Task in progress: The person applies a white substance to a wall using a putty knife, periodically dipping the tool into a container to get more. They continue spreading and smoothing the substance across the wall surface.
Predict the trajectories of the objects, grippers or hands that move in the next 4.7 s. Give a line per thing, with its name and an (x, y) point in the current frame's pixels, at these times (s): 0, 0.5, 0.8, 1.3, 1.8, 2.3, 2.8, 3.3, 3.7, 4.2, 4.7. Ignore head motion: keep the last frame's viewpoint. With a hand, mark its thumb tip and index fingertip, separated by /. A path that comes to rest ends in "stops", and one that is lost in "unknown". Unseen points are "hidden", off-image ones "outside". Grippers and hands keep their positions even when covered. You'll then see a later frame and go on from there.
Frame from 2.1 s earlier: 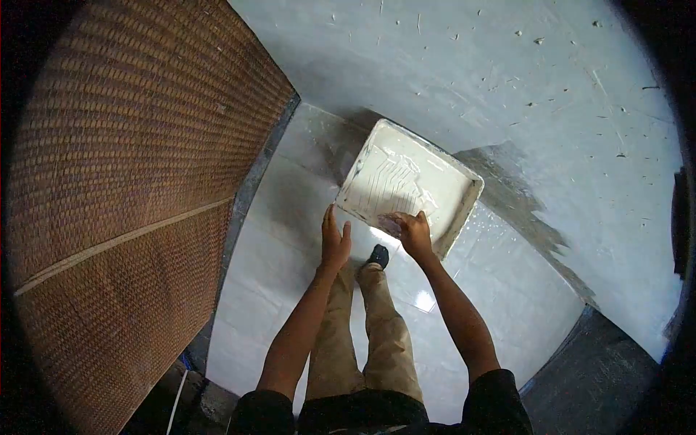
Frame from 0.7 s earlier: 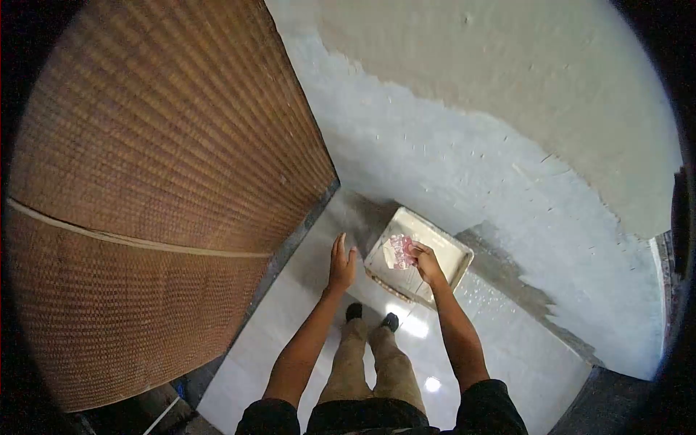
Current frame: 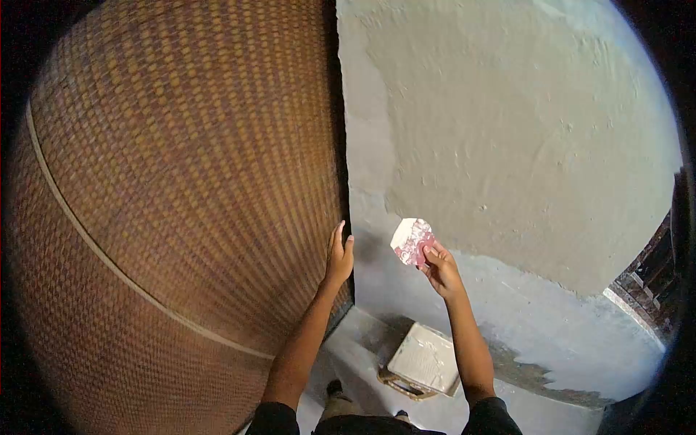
reddish hexagonal putty scraper: (413, 241) (402, 159) (396, 111) (375, 64) (378, 80) (384, 85) (393, 110) (371, 95) (375, 59) (380, 62) (382, 73)
left hand: (350, 235)/(341, 220) (340, 147)/(335, 130) (348, 111)/(338, 92) (348, 76)/(343, 63) (349, 78)/(352, 64) (353, 79)/(356, 66) (359, 83)/(358, 69) (358, 85)/(350, 69) stops
right hand: (425, 247)/(420, 238) (414, 170)/(410, 162) (407, 120)/(403, 119) (383, 87)/(384, 71) (382, 104)/(371, 87) (383, 107)/(382, 94) (389, 135)/(389, 118) (385, 105)/(375, 94) (389, 53)/(380, 42) (399, 64)/(385, 45) (404, 71)/(391, 54)

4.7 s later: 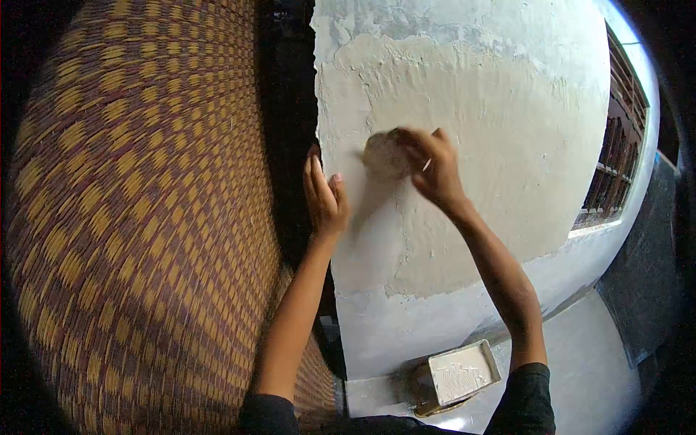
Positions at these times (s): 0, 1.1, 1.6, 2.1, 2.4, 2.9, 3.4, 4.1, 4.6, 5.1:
reddish hexagonal putty scraper: (390, 154) (445, 145) (440, 163) (462, 156) (471, 151) (501, 136) (407, 175) (394, 187) (487, 160) (447, 164)
right hand: (420, 148)/(407, 127) (454, 148)/(460, 136) (454, 161)/(462, 148) (465, 158)/(473, 146) (476, 152)/(482, 142) (507, 139)/(512, 129) (426, 172)/(430, 155) (419, 187)/(418, 165) (497, 165)/(502, 154) (453, 165)/(460, 152)

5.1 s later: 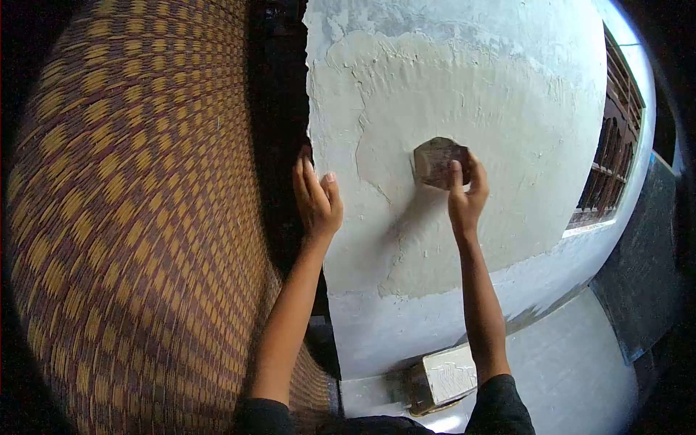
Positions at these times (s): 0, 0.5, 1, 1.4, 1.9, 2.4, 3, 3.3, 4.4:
reddish hexagonal putty scraper: (442, 163) (428, 177) (494, 158) (495, 150) (400, 153) (433, 138) (506, 137) (416, 150) (500, 132)
right hand: (448, 164)/(455, 152) (443, 177)/(449, 163) (502, 162)/(508, 152) (503, 151)/(508, 143) (415, 151)/(423, 135) (446, 139)/(452, 126) (514, 139)/(516, 133) (431, 150)/(439, 134) (506, 134)/(508, 127)

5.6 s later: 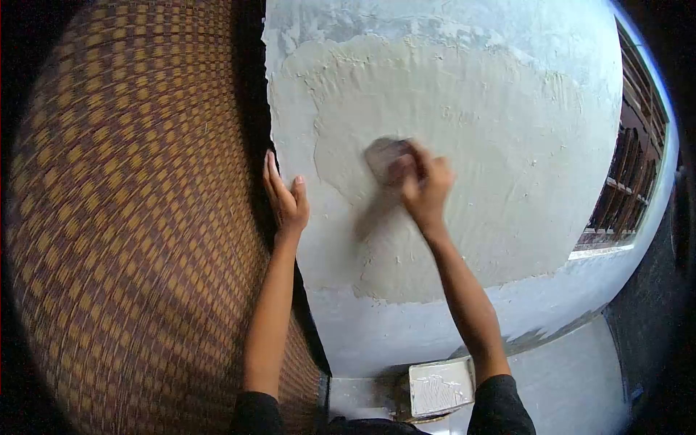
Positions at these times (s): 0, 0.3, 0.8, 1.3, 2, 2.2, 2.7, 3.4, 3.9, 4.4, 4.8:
reddish hexagonal putty scraper: (393, 162) (454, 153) (509, 157) (447, 259) (446, 374) (445, 387) (425, 396) (421, 407) (421, 404) (429, 385) (450, 341)
left hand: (300, 176)/(269, 154) (314, 185)/(282, 162) (334, 240)/(310, 216) (363, 295)/(344, 274) (412, 380)/(401, 373) (414, 401)/(404, 396) (413, 416)/(407, 414) (406, 419)/(400, 417) (403, 422)/(397, 420) (399, 414)/(393, 411) (399, 373)/(390, 365)
right hand: (415, 164)/(419, 148) (465, 162)/(472, 148) (515, 159)/(518, 153) (460, 256)/(463, 246) (450, 369)/(449, 365) (446, 382)/(445, 379) (430, 399)/(424, 397) (426, 403)/(420, 403) (420, 399)/(418, 399) (434, 379)/(430, 379) (460, 339)/(455, 332)

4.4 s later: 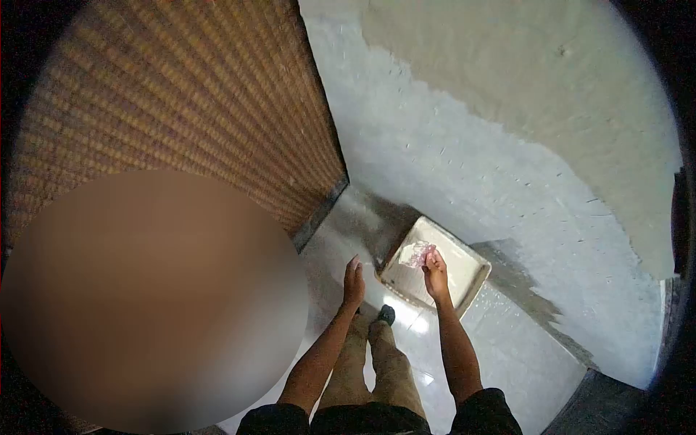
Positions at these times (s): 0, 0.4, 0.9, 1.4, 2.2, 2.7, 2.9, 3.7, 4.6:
reddish hexagonal putty scraper: (416, 256) (470, 204) outside hidden hidden outside outside outside hidden
left hand: (358, 264)/(358, 255) (371, 197)/(370, 179) outside unknown
right hand: (427, 254)/(423, 250) (487, 213)/(490, 197) outside unknown

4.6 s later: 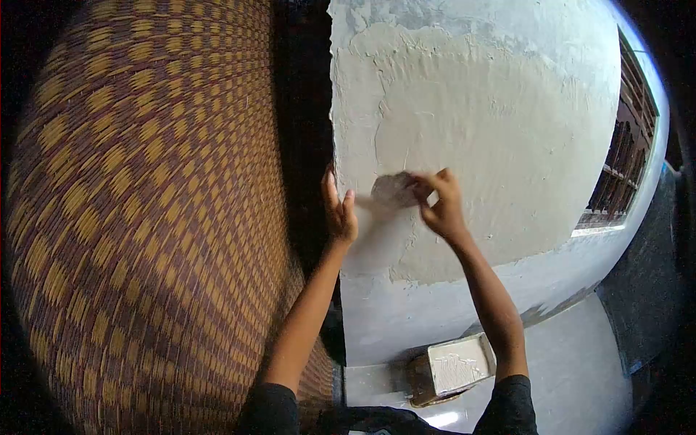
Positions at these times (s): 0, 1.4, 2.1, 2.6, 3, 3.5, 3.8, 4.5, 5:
reddish hexagonal putty scraper: (397, 190) (463, 175) (460, 131) (468, 129) (462, 172) (460, 187) (398, 201) (493, 153) (515, 114)
right hand: (423, 186)/(419, 169) (473, 182)/(478, 174) (462, 141)/(469, 132) (473, 138)/(476, 132) (470, 179)/(475, 170) (466, 193)/(469, 187) (421, 202)/(429, 192) (498, 164)/(498, 157) (521, 123)/(520, 119)

